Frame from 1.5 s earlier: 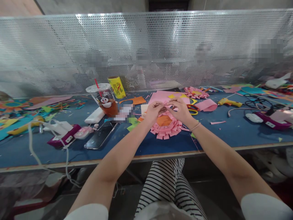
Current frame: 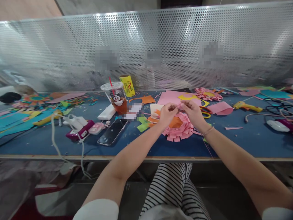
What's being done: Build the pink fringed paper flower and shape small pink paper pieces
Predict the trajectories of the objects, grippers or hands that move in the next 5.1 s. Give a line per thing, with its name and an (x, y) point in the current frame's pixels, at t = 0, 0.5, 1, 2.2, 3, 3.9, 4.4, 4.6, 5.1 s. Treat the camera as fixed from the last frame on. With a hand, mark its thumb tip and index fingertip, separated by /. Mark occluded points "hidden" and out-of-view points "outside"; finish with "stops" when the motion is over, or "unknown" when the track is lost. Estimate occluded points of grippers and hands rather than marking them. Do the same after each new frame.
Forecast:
right hand: (182, 105)/(181, 102) (179, 108)/(179, 108) (178, 109)/(178, 109) (182, 107)/(181, 106) (179, 110)/(178, 108) (180, 111)/(178, 110) (179, 110)/(180, 110) stops

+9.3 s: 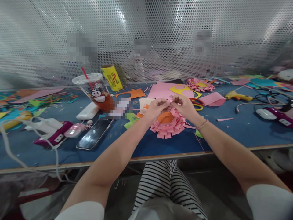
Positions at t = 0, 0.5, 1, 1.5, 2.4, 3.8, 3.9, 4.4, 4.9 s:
left hand: (171, 103)/(169, 103) (171, 103)/(168, 102) (167, 99)/(167, 99) (169, 102)/(167, 99) (171, 103)/(167, 100) (168, 102)/(165, 100) (168, 102)/(165, 100) (166, 101)/(163, 100) (166, 101)/(161, 99)

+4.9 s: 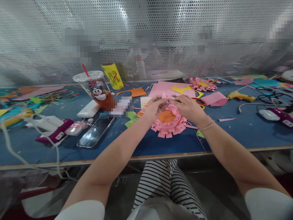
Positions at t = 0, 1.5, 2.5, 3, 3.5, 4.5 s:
left hand: (168, 100)/(163, 98) (170, 100)/(166, 99) (172, 103)/(170, 101) stops
right hand: (177, 105)/(168, 102) (178, 101)/(172, 100) (175, 104)/(175, 107) (175, 100)/(174, 99) (173, 101)/(175, 98) (174, 103)/(175, 104)

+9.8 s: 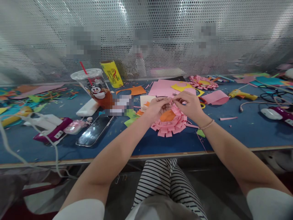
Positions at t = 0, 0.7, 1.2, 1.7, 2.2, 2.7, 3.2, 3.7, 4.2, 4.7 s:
left hand: (172, 99)/(171, 101) (170, 98)/(170, 100) (173, 99)/(170, 102) (173, 100)/(173, 98) (172, 103)/(173, 100) (153, 96)/(148, 87) (140, 99)/(132, 95) (167, 97)/(167, 100) (170, 99)/(168, 105) (174, 100)/(170, 103)
right hand: (176, 102)/(173, 102) (176, 103)/(170, 103) (176, 99)/(175, 102) (172, 101)/(174, 105) (171, 102)/(174, 106) (172, 104)/(178, 107) (172, 104)/(178, 108) (172, 101)/(177, 105) (176, 96)/(175, 103) (173, 98)/(175, 104)

